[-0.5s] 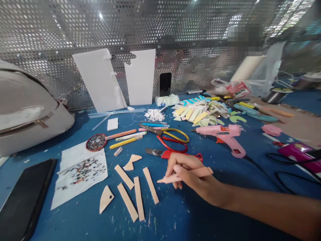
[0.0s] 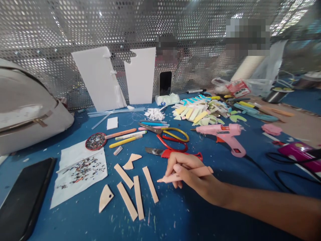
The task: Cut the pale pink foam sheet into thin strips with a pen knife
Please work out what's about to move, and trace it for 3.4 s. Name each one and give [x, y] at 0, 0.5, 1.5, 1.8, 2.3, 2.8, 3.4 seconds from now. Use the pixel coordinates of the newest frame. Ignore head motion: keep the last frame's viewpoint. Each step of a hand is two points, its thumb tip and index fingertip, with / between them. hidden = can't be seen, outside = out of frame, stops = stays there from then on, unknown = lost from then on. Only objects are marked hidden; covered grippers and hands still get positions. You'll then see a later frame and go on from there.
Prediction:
pale pink pen-shaped tool: [186, 175] [188, 178] [183, 212] [182, 220] [181, 221] [180, 227] [181, 225]
pale pink foam strip: [138, 197] [138, 197] [148, 219] [146, 215] stops
right hand: [171, 166]/[170, 179] [172, 168]/[173, 180] [171, 217]/[168, 220] [169, 224]/[172, 230] [169, 231]/[176, 236] [169, 232]/[168, 236] [168, 225]/[171, 233]

